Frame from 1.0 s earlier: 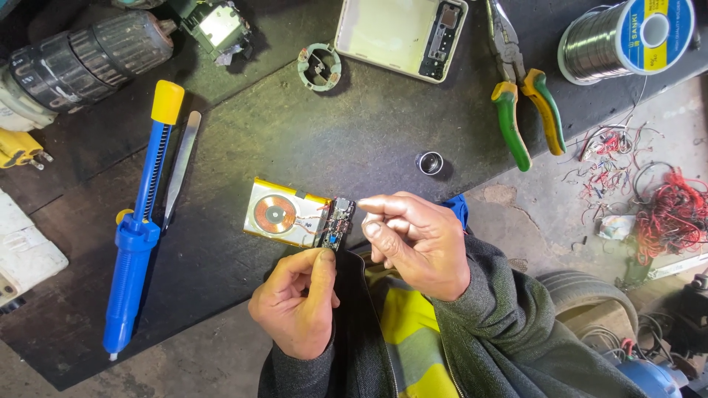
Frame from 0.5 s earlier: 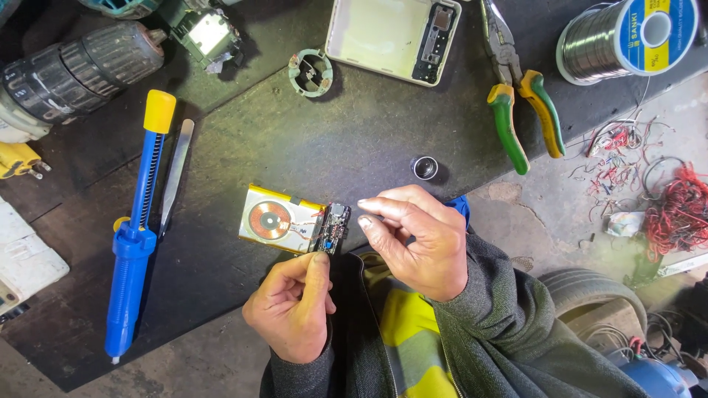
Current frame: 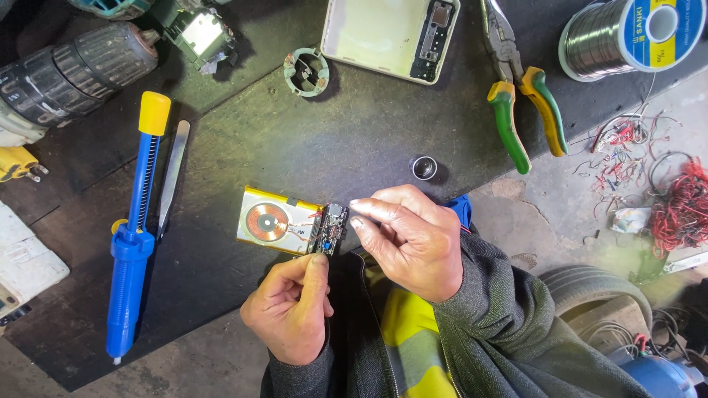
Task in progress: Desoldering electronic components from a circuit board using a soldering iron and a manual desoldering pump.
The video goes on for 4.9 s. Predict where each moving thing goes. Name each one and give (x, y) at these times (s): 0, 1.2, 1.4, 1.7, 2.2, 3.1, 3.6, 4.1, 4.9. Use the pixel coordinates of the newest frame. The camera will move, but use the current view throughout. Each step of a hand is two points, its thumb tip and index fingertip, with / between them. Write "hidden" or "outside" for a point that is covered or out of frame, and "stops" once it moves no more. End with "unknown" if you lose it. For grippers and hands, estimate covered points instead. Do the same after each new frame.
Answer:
short thin black wire: hidden hidden hidden hidden (363, 286) (364, 302) (361, 307) (356, 312) (358, 314)
left hand: (319, 257)/(323, 262) (322, 257)/(323, 261) (322, 257)/(322, 259) (319, 261)/(324, 268) (357, 299)/(354, 311) (358, 308)/(359, 305) (355, 309)/(356, 313) (350, 314)/(350, 318) (354, 318)/(354, 317)
right hand: (358, 219)/(355, 204) (351, 217)/(348, 204) (352, 217)/(349, 204) (355, 221)/(354, 204) (371, 275)/(367, 273) (369, 291)/(371, 294) (365, 301)/(365, 305) (362, 314)/(363, 305) (365, 309)/(366, 309)

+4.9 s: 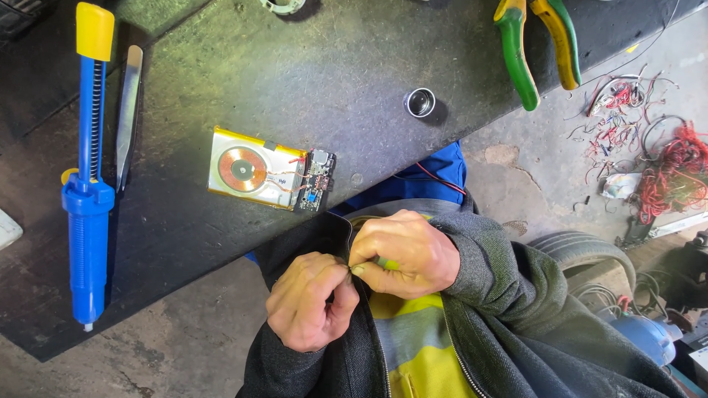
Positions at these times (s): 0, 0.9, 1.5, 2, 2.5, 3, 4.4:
short thin black wire: (348, 269) (348, 278) (345, 274) (345, 279) (339, 272) (345, 267) (359, 292)
left hand: (343, 272)/(344, 272) (347, 280)/(342, 283) (338, 278)/(336, 283) (340, 280)/(337, 285) (330, 275)/(329, 281) (339, 274)/(337, 276) (355, 292)/(353, 305)
right hand: (355, 264)/(357, 264) (357, 283)/(355, 270) (352, 267)/(349, 259) (356, 283)/(354, 269) (345, 277)/(341, 260) (358, 248)/(360, 252) (363, 306)/(366, 288)

